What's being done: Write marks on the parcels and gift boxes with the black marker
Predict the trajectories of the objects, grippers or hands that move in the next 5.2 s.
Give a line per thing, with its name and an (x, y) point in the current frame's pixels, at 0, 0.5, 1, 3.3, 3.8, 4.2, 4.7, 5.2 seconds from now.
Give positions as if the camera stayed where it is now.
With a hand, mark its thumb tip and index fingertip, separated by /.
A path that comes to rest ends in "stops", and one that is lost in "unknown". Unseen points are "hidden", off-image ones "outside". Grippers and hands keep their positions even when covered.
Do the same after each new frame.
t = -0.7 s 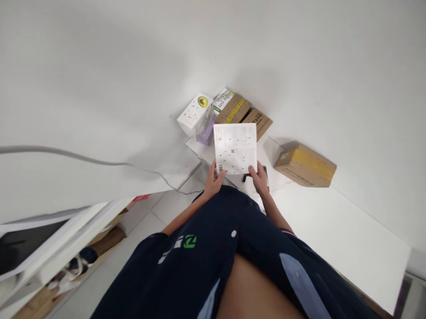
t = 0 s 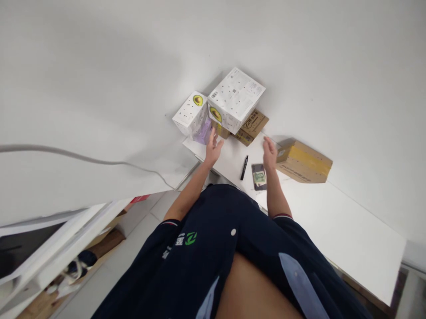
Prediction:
brown BOPP cardboard parcel: (303, 161) (300, 159) (290, 159) (225, 155) (226, 153) stops
black marker: (244, 167) (244, 167) (244, 167) (244, 167) (244, 167) (244, 167) (247, 161) (249, 154)
left hand: (223, 138)/(215, 128) (229, 167)/(232, 164) unknown
right hand: (267, 141)/(265, 137) (310, 164)/(318, 168) (300, 163)/(315, 161) (239, 175)/(240, 168) (244, 169)/(244, 163) (246, 173)/(244, 168) (242, 172)/(243, 168) (243, 162)/(243, 159)

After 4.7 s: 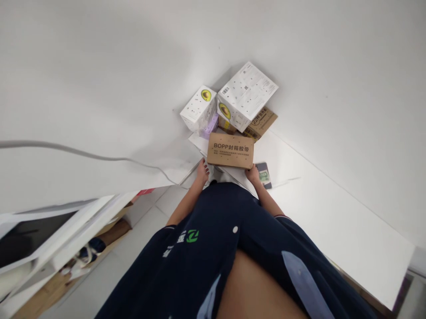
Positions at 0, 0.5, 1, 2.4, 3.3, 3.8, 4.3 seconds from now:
black marker: (257, 160) (258, 153) (249, 150) (270, 148) (265, 140) (266, 141) (273, 151)
left hand: (203, 157)/(207, 160) (211, 156)/(213, 160) (216, 153)/(213, 151) (240, 167)/(243, 147) stops
right hand: (246, 170)/(247, 166) (249, 160)/(248, 157) (246, 154)/(242, 156) (247, 140)/(248, 136) (246, 137)/(247, 138) (247, 135)/(248, 138) (261, 152)/(259, 157)

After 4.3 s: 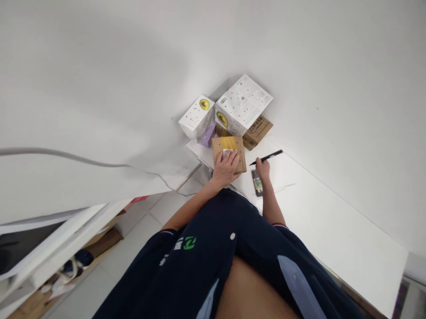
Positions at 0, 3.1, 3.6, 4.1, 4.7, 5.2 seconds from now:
smartphone: (257, 183) (240, 161) (239, 162) (249, 163) (269, 182) (269, 189)
brown BOPP cardboard parcel: (228, 153) (220, 149) stops
black marker: (266, 158) hidden hidden hidden (245, 166) (245, 166)
right hand: (257, 158)/(255, 163) (247, 154)/(234, 150) (244, 154)/(228, 151) (253, 155)/(239, 153) (264, 181)/(270, 179) (264, 185)/(270, 184)

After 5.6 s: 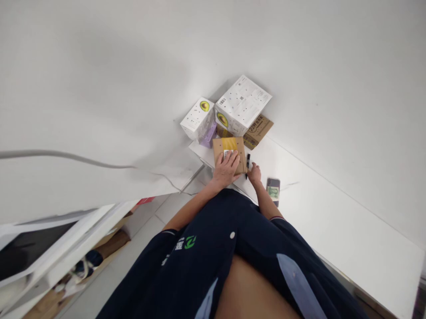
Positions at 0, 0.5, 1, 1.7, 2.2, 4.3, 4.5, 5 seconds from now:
white avocado-print gift box: (243, 105) (243, 105) (243, 105) (243, 105) (243, 105) (242, 133) (244, 155) (246, 161)
brown BOPP cardboard parcel: (230, 154) (232, 155) (236, 154) (246, 157) (250, 160) (311, 179) stops
black marker: (248, 165) (252, 170) (251, 167) (261, 168) (276, 175) (275, 153) (263, 179) (268, 180)
left hand: (240, 174)/(240, 157) (233, 165)/(230, 156) (223, 166)/(223, 162) (238, 177)/(240, 167) (229, 171)/(229, 169) (231, 158)/(224, 142) (224, 172)/(221, 157) (215, 170)/(216, 166)
right hand: (248, 168)/(252, 164) (251, 178)/(252, 175) (245, 168)/(250, 160) (251, 173)/(267, 162) (270, 174)/(271, 174) (270, 145)/(270, 149) (259, 172)/(259, 174) (262, 174)/(262, 174)

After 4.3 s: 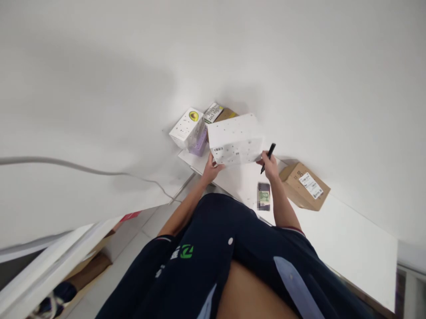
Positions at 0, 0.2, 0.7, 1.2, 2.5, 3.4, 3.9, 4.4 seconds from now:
white avocado-print gift box: (235, 140) (238, 161) (239, 167) (238, 165) (244, 161) (245, 170) (244, 173) (247, 183)
black marker: (268, 158) (257, 184) (260, 186) (259, 174) (263, 176) (263, 174) (263, 173) (267, 192)
left hand: (225, 164)/(217, 149) (218, 178)/(215, 164) (209, 177)/(210, 173) (220, 169)/(220, 166) (222, 168)/(220, 164) (221, 163)/(220, 159) (224, 160)/(224, 155) (222, 185)/(219, 172)
right hand: (261, 151)/(261, 154) (252, 177)/(252, 179) (255, 179)/(255, 179) (253, 171)/(252, 170) (257, 173)/(257, 171) (259, 172)/(256, 172) (259, 170)/(257, 171) (261, 189)/(260, 180)

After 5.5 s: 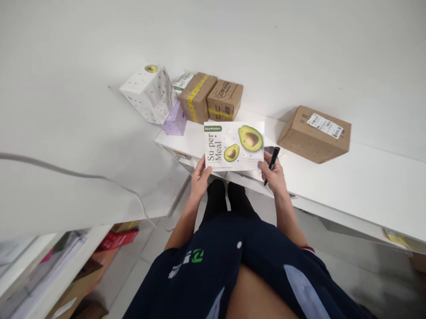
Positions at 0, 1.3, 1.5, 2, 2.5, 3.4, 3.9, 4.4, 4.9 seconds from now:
white avocado-print gift box: (234, 146) (238, 144) (231, 141) (234, 135) (239, 134) (236, 132) stops
black marker: hidden (272, 164) (267, 168) (266, 172) (300, 134) (263, 121) (261, 121) (276, 118) (263, 160)
left hand: (211, 166)/(206, 154) (221, 167)/(211, 152) (231, 172)/(221, 152) (244, 153)/(243, 138) (235, 147)/(232, 144) (233, 148)/(231, 143) (233, 148)/(231, 142) (234, 148)/(231, 143) (232, 142)/(229, 138)

